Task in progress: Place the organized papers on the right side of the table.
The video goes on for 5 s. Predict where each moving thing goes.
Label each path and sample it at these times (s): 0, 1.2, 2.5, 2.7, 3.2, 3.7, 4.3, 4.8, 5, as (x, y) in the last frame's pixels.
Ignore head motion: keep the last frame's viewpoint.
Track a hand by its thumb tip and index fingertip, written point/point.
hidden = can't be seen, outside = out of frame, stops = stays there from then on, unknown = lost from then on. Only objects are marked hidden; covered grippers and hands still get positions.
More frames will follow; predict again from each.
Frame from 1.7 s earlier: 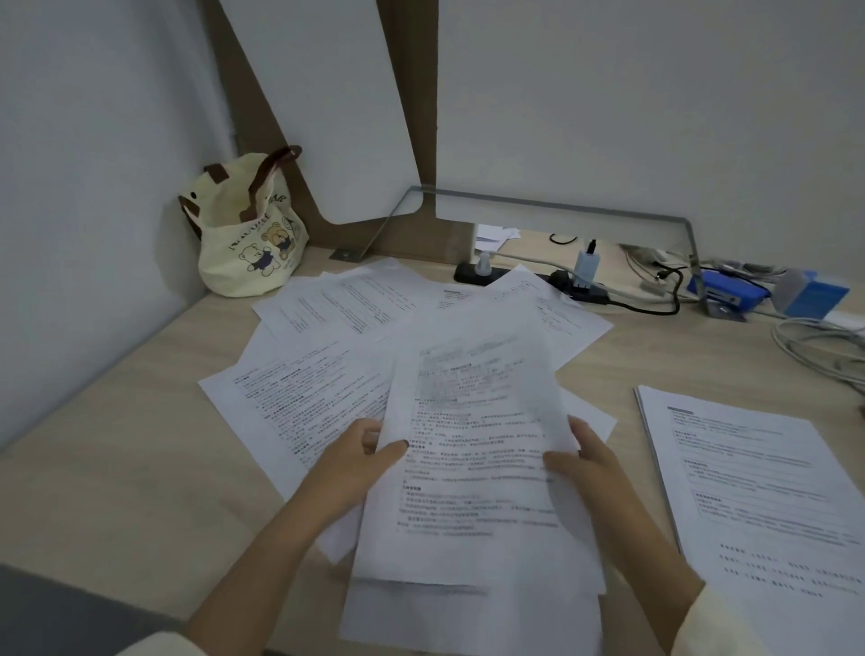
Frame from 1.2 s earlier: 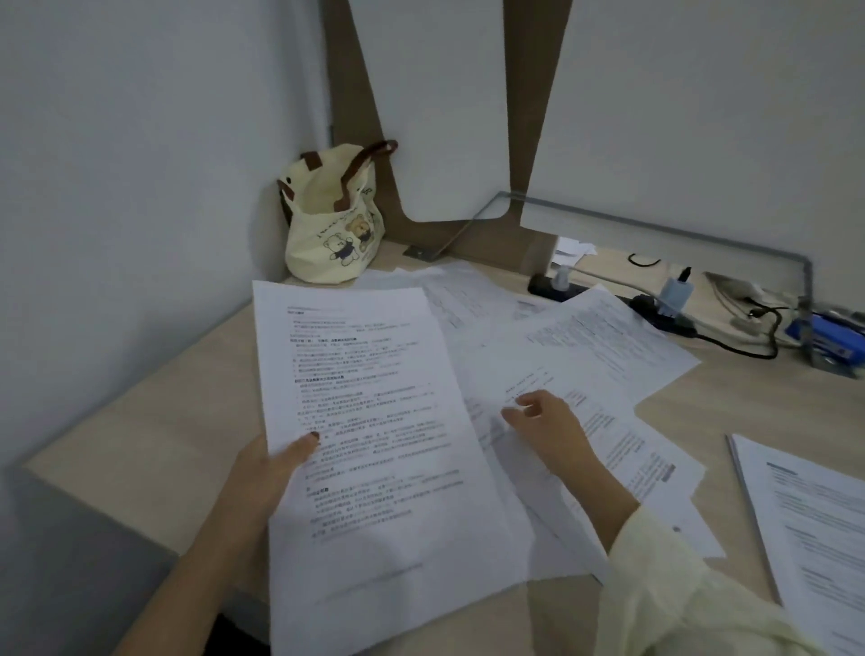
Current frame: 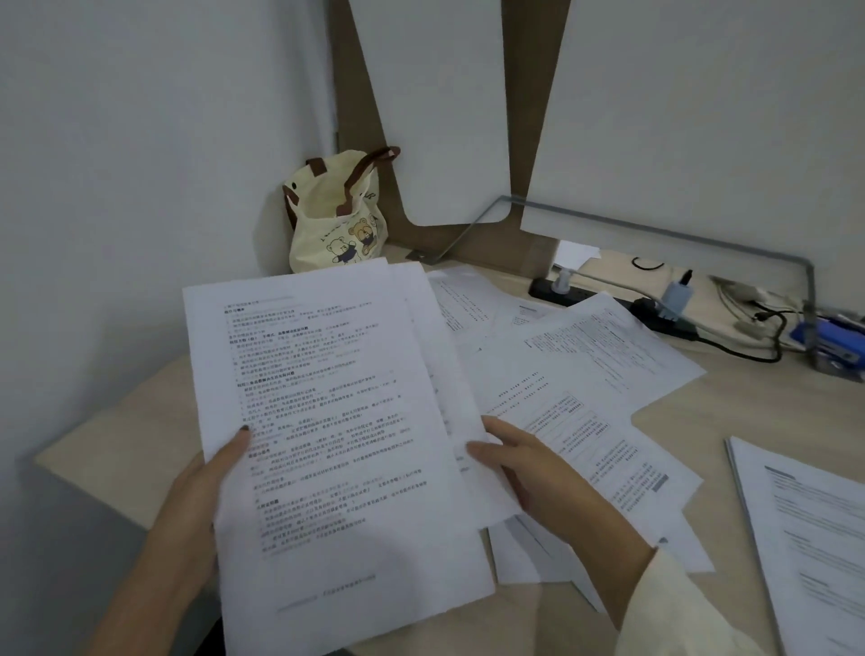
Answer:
stack of printed papers: (338, 446) (394, 486) (396, 491) (393, 488) (347, 447) (353, 469) (419, 479) (445, 394) (505, 311)
sheet with text boxes: (588, 440) (660, 364) hidden hidden hidden hidden hidden hidden hidden
sheet with text boxes: hidden (581, 482) (601, 452) (661, 369) (496, 547) (485, 494) hidden hidden hidden
left hand: (257, 430)/(271, 421) (339, 454)/(343, 436) (334, 451)/(335, 433) (334, 452)/(337, 431) (330, 443)/(350, 427) (348, 434)/(365, 438) (342, 448)/(347, 425) (368, 366)/(368, 332) (432, 335)/(427, 282)
right hand: (467, 446)/(447, 426) (751, 431)/(752, 415) (727, 467)/(726, 459) (783, 451)/(784, 427) (598, 449)/(595, 455) (438, 363)/(414, 359) (484, 394)/(502, 370) (534, 391)/(523, 348) (619, 366)/(621, 317)

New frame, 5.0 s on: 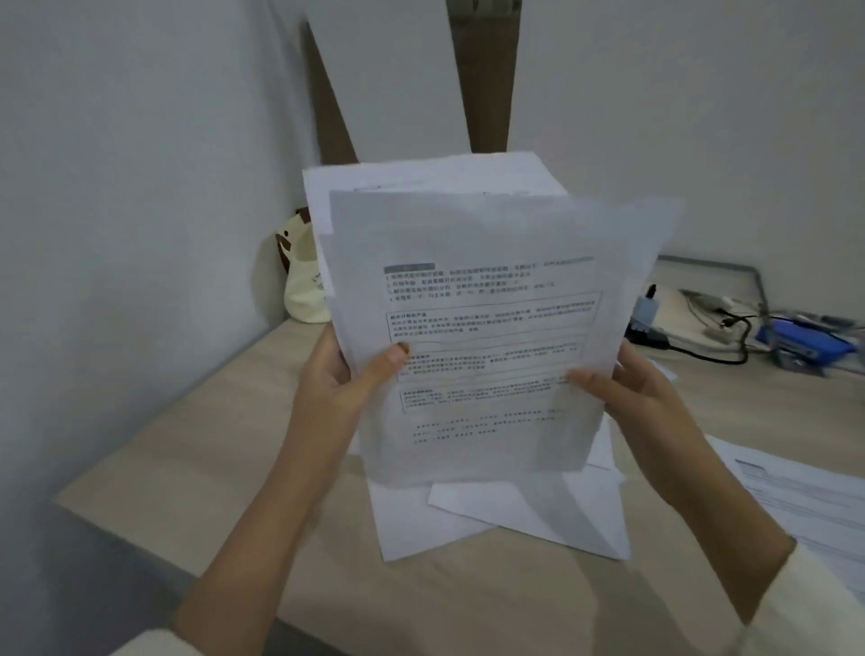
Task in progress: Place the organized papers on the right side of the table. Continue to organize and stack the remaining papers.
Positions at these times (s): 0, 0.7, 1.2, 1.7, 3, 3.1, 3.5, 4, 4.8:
stack of printed papers: (480, 331) (526, 396) (565, 380) outside (775, 505) stops
sheet with text boxes: (401, 339) (401, 339) (401, 339) (401, 339) (401, 339) (401, 339) (401, 339) (415, 329) (392, 368)
left hand: (404, 352)/(398, 308) (463, 408)/(448, 368) (502, 395)/(494, 360) (775, 509)/(780, 507) (529, 435)/(541, 416) (478, 423)/(489, 408) (406, 384)/(381, 362) (360, 430)/(377, 401) (363, 423)/(374, 422)
right hand: (571, 368)/(567, 326) (598, 421)/(589, 389) (662, 432)/(644, 411) outside (622, 447)/(632, 413) (571, 430)/(586, 398) (541, 419)/(552, 397) (543, 436)/(558, 424) (551, 421)/(555, 405)

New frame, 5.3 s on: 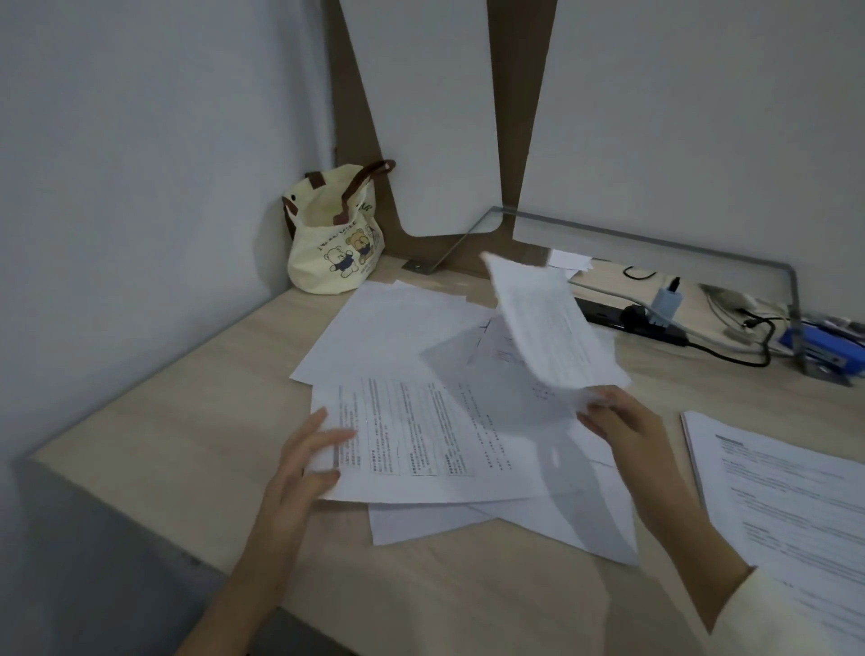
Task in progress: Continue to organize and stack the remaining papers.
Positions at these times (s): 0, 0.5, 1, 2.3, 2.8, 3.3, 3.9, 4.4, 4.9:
sheet with text boxes: (432, 436) (355, 461) (330, 455) (276, 373) (293, 374) hidden hidden hidden hidden
printed papers gathered into a stack: (547, 331) (468, 437) (463, 469) (391, 456) (394, 468) (399, 483) (413, 511) (404, 492) (398, 504)
sheet with text boxes: (520, 313) (520, 313) (520, 313) (544, 365) (607, 334) (640, 274) (428, 490) (405, 470) hidden
white sheet with blank back: (574, 514) (574, 514) hidden (571, 501) (592, 452) (580, 413) (584, 462) (587, 506) (500, 421)
left hand: (343, 466)/(355, 440) (322, 492)/(321, 436) (303, 476)/(318, 427) (319, 416)/(307, 389) (320, 419)/(319, 398) (328, 434)/(334, 420) (338, 421)/(335, 404) (313, 423)/(331, 417) (330, 428)/(350, 425)
right hand: (587, 404)/(564, 402) (590, 468)/(567, 467) (551, 472)/(553, 449) (581, 426)/(615, 429) (674, 398)/(662, 390) (673, 381)/(660, 380) (491, 457)/(484, 470) (645, 426)/(650, 454) (438, 483)/(434, 456)

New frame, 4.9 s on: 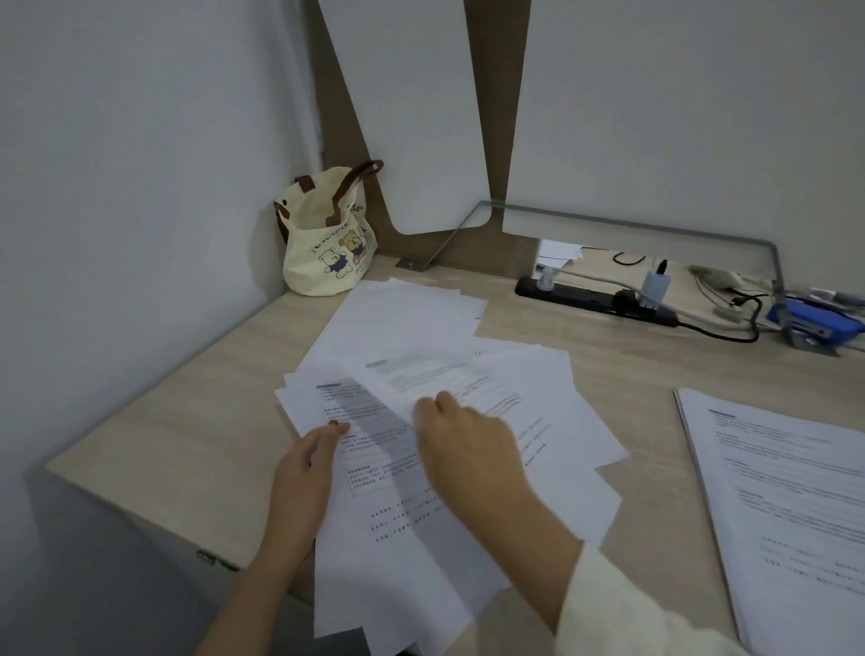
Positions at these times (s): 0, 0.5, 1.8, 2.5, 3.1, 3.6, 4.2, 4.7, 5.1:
printed papers gathered into a stack: (406, 494) (401, 479) (403, 474) (414, 479) (422, 496) (427, 490) (429, 493) (453, 498) (484, 497)
white sheet with blank back: (500, 406) (400, 439) (397, 454) hidden hidden hidden hidden hidden hidden
densely printed sheet: (574, 413) (574, 413) (536, 428) (572, 247) (419, 435) (427, 473) (433, 474) (476, 492) hidden
sheet with text boxes: hidden hidden hidden (535, 410) (535, 410) (535, 410) (525, 387) (660, 319) (597, 394)
left hand: (336, 423)/(355, 419) (321, 424)/(330, 423) (332, 439)/(309, 396) (334, 443)/(344, 412) (338, 429)/(335, 404) (335, 446)/(336, 412) (335, 446)/(338, 414) (359, 456)/(362, 417) (421, 442)/(389, 415)
right hand: (443, 469)/(438, 443) (412, 435)/(406, 413) (580, 449)/(590, 465) (646, 324)/(638, 292) (507, 505)/(480, 513) (605, 433)/(598, 417) (537, 422)/(540, 437) (759, 369)/(738, 392) (685, 473)/(663, 477)

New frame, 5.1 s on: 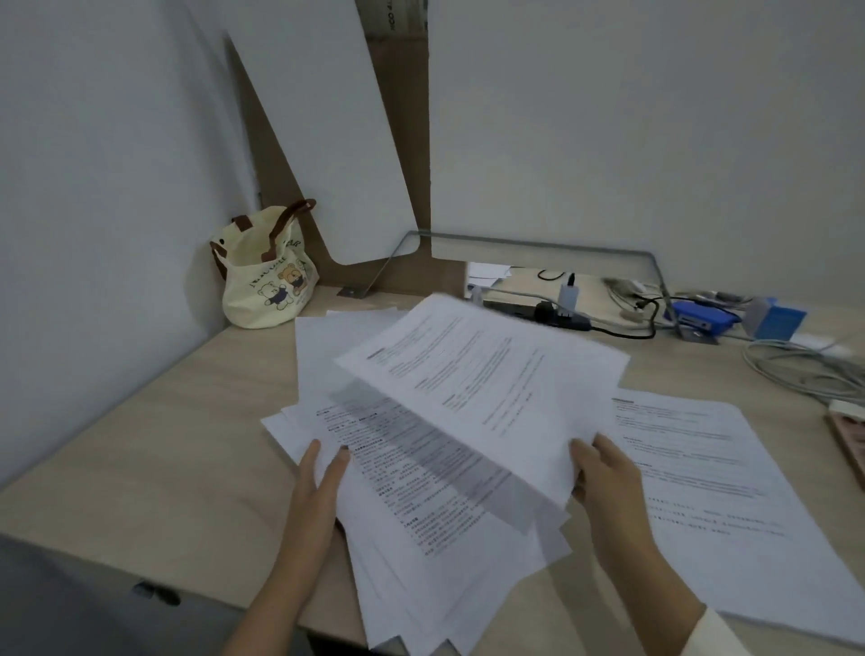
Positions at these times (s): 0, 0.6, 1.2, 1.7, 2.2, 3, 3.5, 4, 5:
printed papers gathered into a stack: (412, 494) (412, 477) (405, 308) (400, 378) (278, 454) (295, 469) (373, 465) (374, 496) (387, 510)
sheet with text boxes: (487, 385) (412, 465) hidden hidden hidden hidden hidden hidden hidden
small bunch of printed sheets: (331, 345) (331, 345) (331, 345) (331, 345) (331, 345) (351, 336) (412, 309) (371, 414) (422, 397)
left hand: (349, 448)/(322, 430) (349, 447)/(297, 390) (322, 336)/(293, 270) (342, 402)/(337, 377) (204, 443)/(206, 425) (220, 454)/(211, 435) (304, 461)/(321, 441) (337, 449)/(353, 455) (345, 462)/(338, 439)
right hand: (573, 448)/(559, 454) (522, 491)/(530, 473) (505, 338)/(496, 306) (490, 376)/(472, 366) (424, 396)/(460, 382) (427, 392)/(450, 380) (526, 319)/(521, 289) (375, 545)/(371, 501) (450, 488)/(427, 487)

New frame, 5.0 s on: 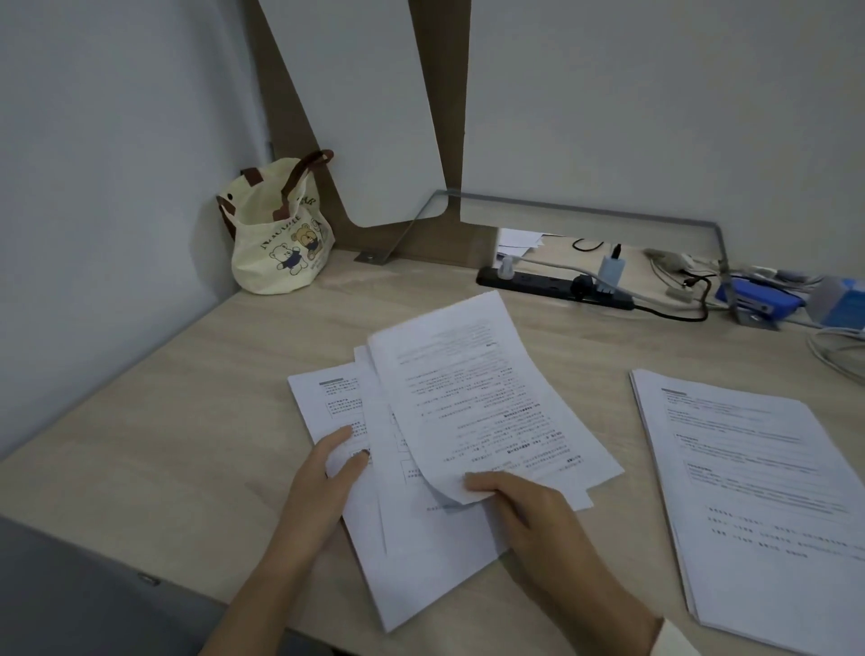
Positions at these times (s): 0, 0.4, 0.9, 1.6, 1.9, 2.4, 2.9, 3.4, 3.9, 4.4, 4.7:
printed papers gathered into a stack: (412, 507) (418, 504) (416, 505) (359, 458) (368, 372) (394, 488) (409, 485) (411, 466) (391, 476) (423, 444) (439, 415)
small bunch of printed sheets: (480, 406) (473, 429) (464, 422) (505, 471) (437, 487) (425, 430) (436, 426) (424, 435) (363, 432) hidden hidden
sheet with text boxes: hidden hidden hidden hidden hidden hidden hidden (589, 243) (485, 397) (427, 438) (446, 402)
left hand: (366, 452)/(358, 424) (379, 462)/(365, 429) (380, 464)/(370, 428) (330, 417)/(346, 415) (349, 423)/(363, 435) (316, 426)/(329, 439) (345, 444)/(357, 462) (329, 463)/(324, 428) (341, 434)/(318, 412) (373, 432)/(368, 404) (375, 420)/(369, 384)
right hand: (485, 489)/(460, 488) (558, 453)/(598, 421) (537, 470)/(572, 459) (625, 390)/(603, 400) (498, 345)/(475, 342) (564, 438)/(573, 419) (524, 420)/(527, 443) (681, 283)/(663, 286) (572, 395)/(556, 398) (509, 421)/(498, 419) (506, 394)/(508, 374)

